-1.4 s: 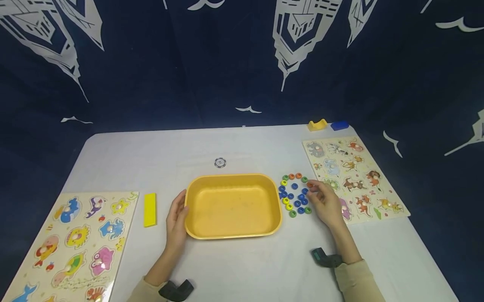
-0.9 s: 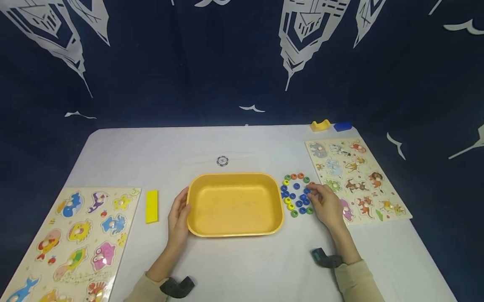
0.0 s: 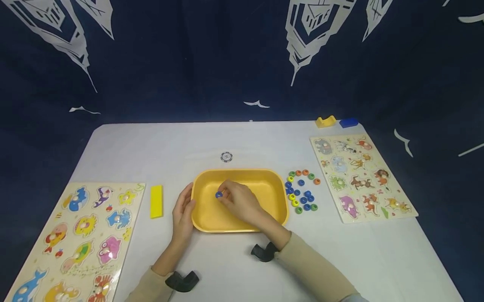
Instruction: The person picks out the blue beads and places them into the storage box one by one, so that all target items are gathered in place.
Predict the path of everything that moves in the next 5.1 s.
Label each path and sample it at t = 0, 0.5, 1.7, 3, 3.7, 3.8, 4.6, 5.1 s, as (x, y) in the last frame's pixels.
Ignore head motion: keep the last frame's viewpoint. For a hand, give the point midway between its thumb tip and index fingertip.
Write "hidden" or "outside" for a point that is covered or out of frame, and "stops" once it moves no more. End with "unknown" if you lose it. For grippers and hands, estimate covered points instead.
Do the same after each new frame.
blue bead: (219, 195) (205, 205) stops
blue bead: (306, 207) (306, 207) (306, 207) (233, 189) (210, 204) stops
right hand: (224, 195) (211, 203) (316, 202) (238, 191) (217, 203) (218, 201) (323, 194) (315, 198)

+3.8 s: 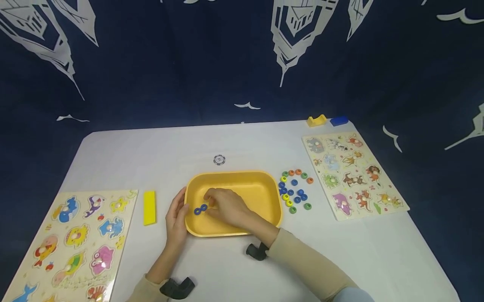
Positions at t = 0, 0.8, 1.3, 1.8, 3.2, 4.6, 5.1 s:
blue bead: (304, 197) (304, 197) (304, 197) (301, 189) (210, 206) stops
blue bead: (300, 193) (300, 193) (300, 193) (300, 193) (300, 193) (302, 191) (258, 182)
right hand: (211, 205) (316, 193) (308, 197) (302, 188) (216, 202) (304, 190) (262, 183)

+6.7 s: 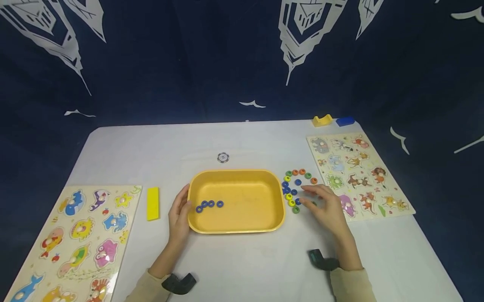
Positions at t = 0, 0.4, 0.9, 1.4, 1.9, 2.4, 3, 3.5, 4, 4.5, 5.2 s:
blue bead: (298, 201) (298, 201) (289, 189) (230, 201) (220, 205) stops
blue bead: (298, 182) (298, 182) (298, 182) (298, 182) (298, 182) (298, 182) (298, 182) (295, 176) (235, 199) (226, 203) (223, 202)
right hand: (306, 194) (304, 200) (294, 191) (236, 200) (234, 196) (302, 173) (303, 180) (299, 176) (241, 199) (234, 200) (302, 188)

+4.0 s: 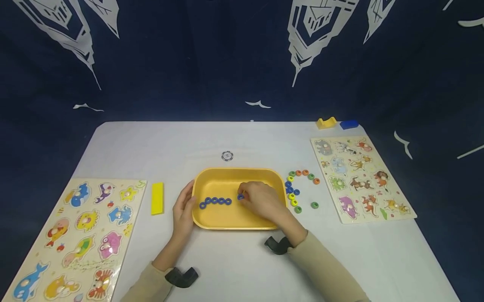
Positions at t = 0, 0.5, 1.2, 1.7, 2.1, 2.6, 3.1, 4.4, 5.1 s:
blue bead: (240, 196) (232, 199) (229, 195) stops
blue bead: (296, 192) (296, 192) (296, 192) (296, 192) (298, 184) (243, 196) (232, 201) stops
blue bead: (290, 190) (290, 190) (290, 190) (290, 190) (290, 190) (290, 190) (290, 190) (290, 189) (248, 186)
right hand: (245, 197) (237, 198) (305, 188) (301, 192) (300, 185) (249, 196) (241, 195) (296, 190) (255, 187)

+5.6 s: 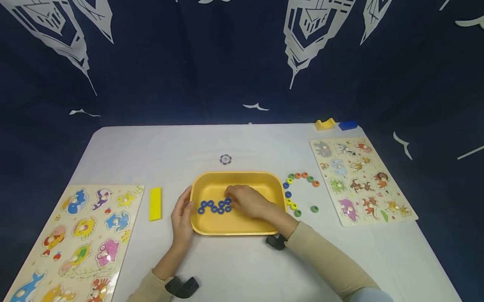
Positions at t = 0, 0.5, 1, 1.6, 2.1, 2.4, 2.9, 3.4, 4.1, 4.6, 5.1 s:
blue bead: (288, 195) (288, 195) (288, 195) (288, 194) (289, 177) (254, 182) (231, 201) stops
blue bead: (286, 185) (286, 185) (286, 185) (286, 185) (286, 185) (286, 185) (286, 185) (286, 185) (286, 185) (286, 185) (285, 174)
right hand: (233, 200) (270, 185) (300, 188) (293, 194) (293, 179) (259, 184) (236, 203) (256, 186) (291, 183) (289, 186) (288, 176)

